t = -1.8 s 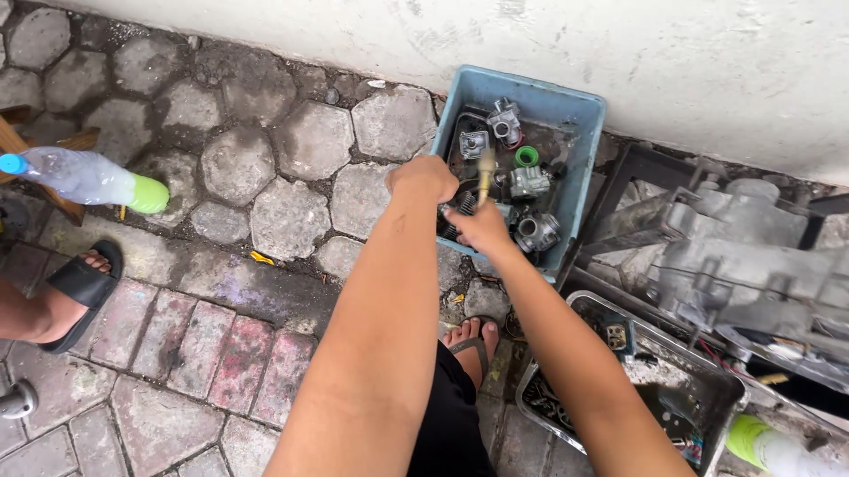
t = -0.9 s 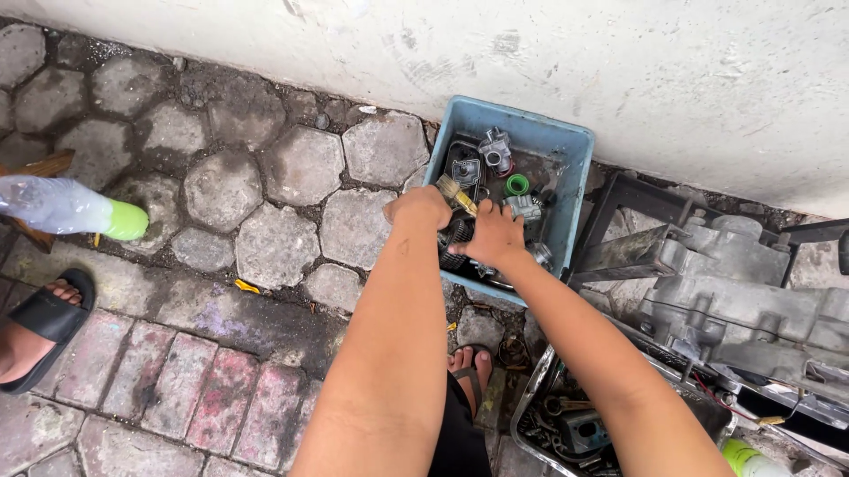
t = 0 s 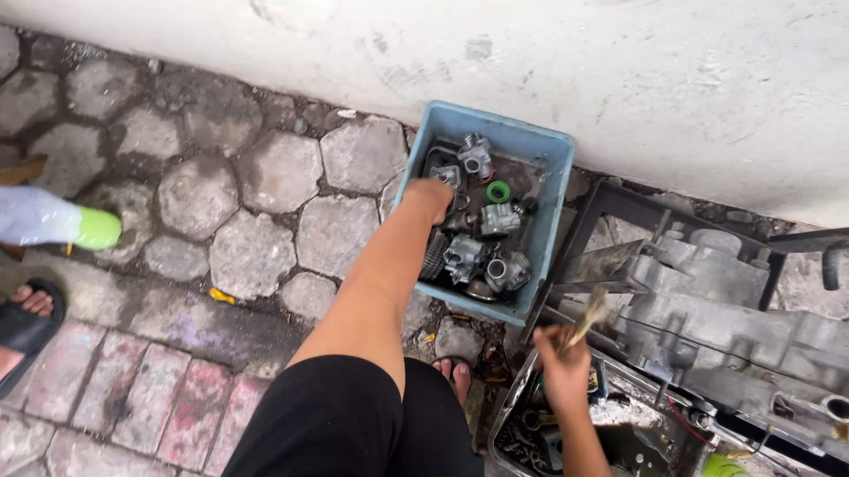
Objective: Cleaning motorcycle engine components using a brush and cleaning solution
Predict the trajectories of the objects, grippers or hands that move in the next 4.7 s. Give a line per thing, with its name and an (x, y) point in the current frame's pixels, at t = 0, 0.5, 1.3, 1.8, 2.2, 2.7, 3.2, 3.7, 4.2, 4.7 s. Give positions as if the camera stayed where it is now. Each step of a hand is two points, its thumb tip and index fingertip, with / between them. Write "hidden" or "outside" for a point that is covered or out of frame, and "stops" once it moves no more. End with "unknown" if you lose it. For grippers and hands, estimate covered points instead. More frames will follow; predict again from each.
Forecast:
wooden-handled paintbrush: (580, 331) (582, 362) (589, 348) (592, 351) (583, 317) (739, 443) outside outside outside outside
black metal engine cover with red paint flecks: (440, 175) (441, 183) (486, 245) (518, 266) (514, 270) (538, 340) outside outside outside (750, 442)
blue-capped plastic bottle of green cleaning solution: (727, 468) (727, 468) (727, 468) (727, 468) (727, 468) (727, 468) (727, 468) (750, 474) outside outside
left hand: (431, 215)/(439, 206) (434, 204)/(435, 198) (500, 256)/(447, 243) (588, 274)/(495, 242) (590, 261)/(516, 257) (661, 371)/(622, 343) outside outside outside outside
right hand: (536, 334)/(543, 341) (549, 362)/(549, 375) (569, 390)/(566, 385) (593, 368)/(590, 364) (597, 354)/(592, 329) outside/(733, 445) outside outside outside unknown

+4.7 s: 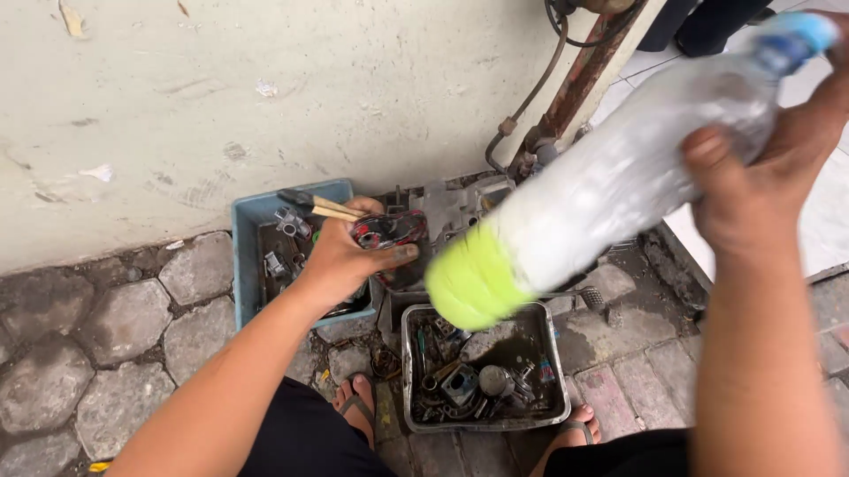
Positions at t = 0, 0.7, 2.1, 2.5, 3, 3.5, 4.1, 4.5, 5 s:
wooden-handled paintbrush: (332, 209) (265, 209) (282, 206) (295, 229) (292, 231) (287, 246) (316, 229) (348, 238) (356, 236)
black metal engine cover with red paint flecks: (391, 241) (339, 245) (357, 250) (373, 290) (365, 291) (389, 289) (373, 293) (388, 303) (391, 299)
blue-capped plastic bottle of green cleaning solution: (624, 179) (461, 321) (460, 301) (560, 197) (539, 173) (520, 154) (521, 305) (527, 330) (532, 333)
left hand: (412, 250)/(387, 213) (355, 232)/(323, 211) (370, 235)/(342, 213) (376, 239)/(366, 236) (368, 233)/(352, 228) (343, 216)/(358, 216) (378, 229)/(372, 236) (403, 244)/(389, 253) (409, 243)/(392, 249)
right hand: (697, 138)/(816, 24) (449, 334)/(467, 258) (457, 307)/(494, 243) (638, 179)/(696, 167) (611, 137)/(651, 97) (536, 151)/(579, 113) (505, 328)/(503, 281) (500, 346)/(487, 311) (501, 345)/(495, 321)

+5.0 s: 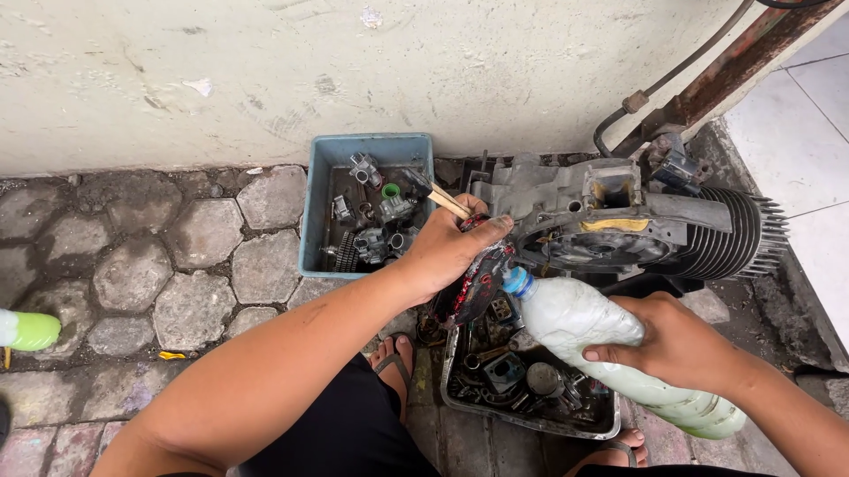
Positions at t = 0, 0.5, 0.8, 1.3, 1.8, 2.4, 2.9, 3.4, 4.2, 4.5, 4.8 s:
wooden-handled paintbrush: (448, 201) (452, 203) (449, 200) (450, 200) (451, 202) (452, 203) (460, 208) (468, 217) (495, 275) (480, 261) (465, 238)
black metal engine cover with red paint flecks: (474, 280) (477, 276) (474, 273) (475, 270) (475, 270) (477, 271) (480, 271) (496, 295) (476, 328) (475, 314) (465, 305)
blue-capped plastic bottle of green cleaning solution: (618, 351) (623, 349) (618, 354) (623, 347) (622, 351) (625, 340) (620, 343) (647, 246) (583, 273) (567, 253) (550, 226)
left hand: (508, 222)/(484, 224) (512, 223)/(488, 228) (507, 220)/(484, 224) (507, 220)/(483, 225) (505, 219)/(483, 224) (509, 222)/(482, 227) (513, 229)/(490, 228) (532, 233)/(504, 249) (558, 295)/(581, 274) (539, 278)/(560, 256) (537, 245)/(555, 219)
right hand: (587, 359)/(583, 329) (588, 352)/(587, 324) (587, 363)/(592, 336) (593, 348)/(595, 326) (595, 360)/(591, 336) (609, 348)/(606, 316) (599, 353)/(613, 337) (644, 273)/(654, 235) (575, 278)/(579, 254) (583, 344)/(561, 248) (556, 347)/(549, 281)

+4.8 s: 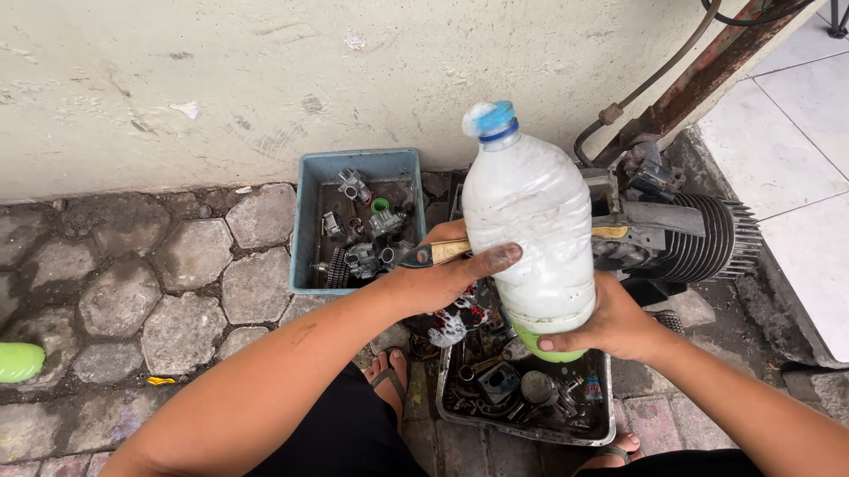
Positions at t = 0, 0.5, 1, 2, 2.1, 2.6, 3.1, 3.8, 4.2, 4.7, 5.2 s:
wooden-handled paintbrush: (448, 250) (366, 209) (402, 224) (422, 231) (427, 233) (434, 236) (432, 236) (424, 230) stops
black metal engine cover with red paint flecks: (451, 315) (407, 287) (421, 304) (437, 295) (440, 298) (444, 303) (445, 298) (444, 288) stops
blue-capped plastic bottle of green cleaning solution: (531, 236) (568, 290) (598, 309) (616, 293) (619, 292) (621, 293) (615, 308) (623, 310) (618, 312) (615, 313) (624, 304)
left hand: (517, 255)/(533, 229) (409, 188)/(402, 220) (445, 212)/(429, 239) (473, 232)/(449, 236) (476, 230)/(455, 241) (479, 237)/(461, 243) (476, 234)/(459, 242) (468, 222)/(451, 233) stops
right hand: (543, 353)/(534, 289) (607, 357)/(605, 301) (689, 327)/(674, 298) (724, 329)/(718, 279) (727, 326)/(721, 276) (737, 332)/(725, 276) (726, 338)/(704, 284) (740, 338)/(715, 283) (727, 340)/(707, 286) (728, 340)/(700, 287) (732, 334)/(717, 282)

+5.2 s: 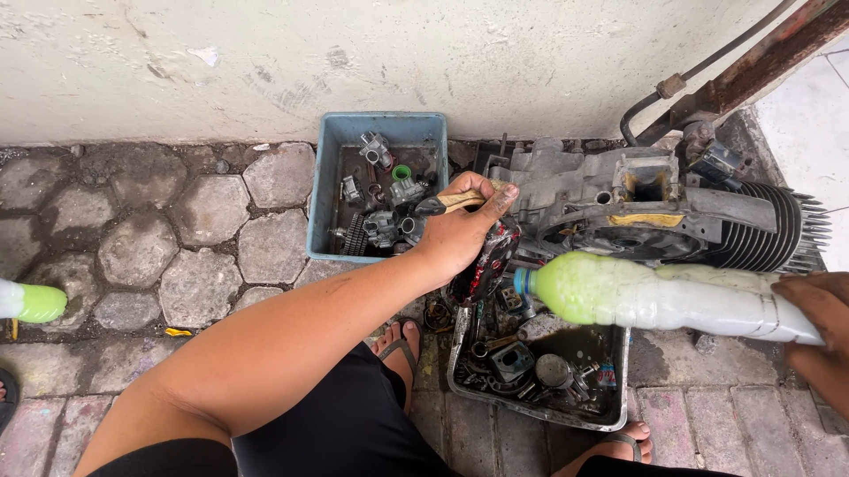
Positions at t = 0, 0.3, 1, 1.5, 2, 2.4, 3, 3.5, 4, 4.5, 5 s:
wooden-handled paintbrush: (462, 200) (465, 201) (471, 205) (473, 208) (466, 200) (481, 197) (593, 241) (598, 248) (588, 248) (684, 284) (658, 266)
black metal engine cover with red paint flecks: (486, 262) (484, 263) (486, 266) (486, 268) (490, 263) (525, 268) (604, 320) (618, 329) (583, 310) (694, 336) (683, 317)
blue-capped plastic bottle of green cleaning solution: (666, 297) (684, 271) (686, 276) (687, 273) (697, 279) (787, 301) outside outside outside (777, 385) (693, 361)
left hand: (510, 191)/(491, 201) (521, 189)/(503, 202) (523, 203)/(502, 210) (524, 205)/(503, 212) (524, 199)/(500, 206) (544, 198)/(518, 199) (649, 259)/(632, 254) (651, 272)/(643, 258) (633, 265)/(626, 261) (734, 304)/(721, 304) (715, 282)/(705, 276)
right hand: (787, 339)/(780, 282) (795, 308)/(796, 278) (795, 304)/(809, 279) (797, 301)/(811, 277) (809, 311)/(804, 287) (645, 248)/(689, 301) outside (821, 285)/outside outside (766, 410)/(762, 370) (698, 381)/(706, 365)

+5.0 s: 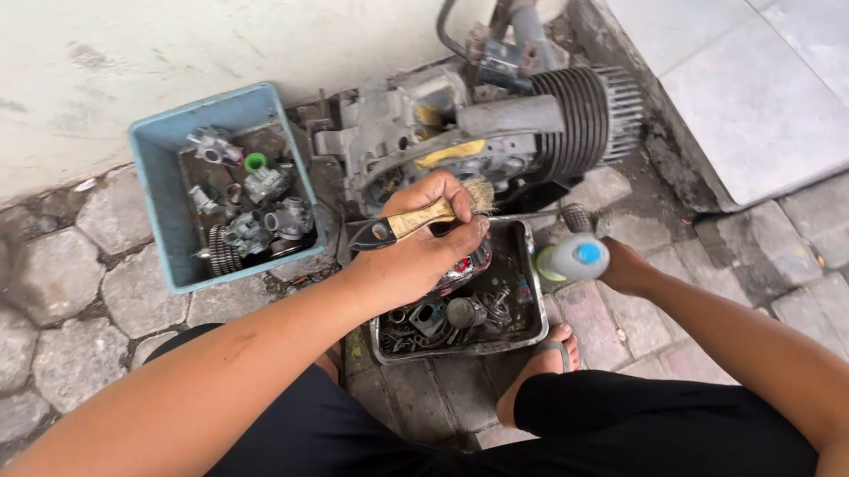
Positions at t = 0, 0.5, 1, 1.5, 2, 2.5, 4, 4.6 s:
wooden-handled paintbrush: (422, 217) (331, 207) (226, 242) (210, 250) (341, 265) (399, 244) (351, 284) (381, 211)
black metal engine cover with red paint flecks: (460, 265) (384, 274) (286, 322) (278, 324) (259, 285) (319, 220) (271, 228) (263, 219)
blue-capped plastic bottle of green cleaning solution: (572, 258) (546, 276) stops
left hand: (482, 215)/(469, 213) (402, 208)/(377, 209) (307, 262)/(272, 258) (309, 281)/(311, 246) (175, 191)/(166, 138) (149, 182)/(281, 161) (223, 187)/(289, 182) (235, 179)/(253, 221)
right hand: (580, 276)/(586, 257) (656, 260)/(650, 220) (293, 230)/(282, 156) (191, 247)/(163, 221) (317, 286)/(326, 261) (356, 242)/(382, 209) (336, 315)/(321, 288) (360, 221)/(354, 212)

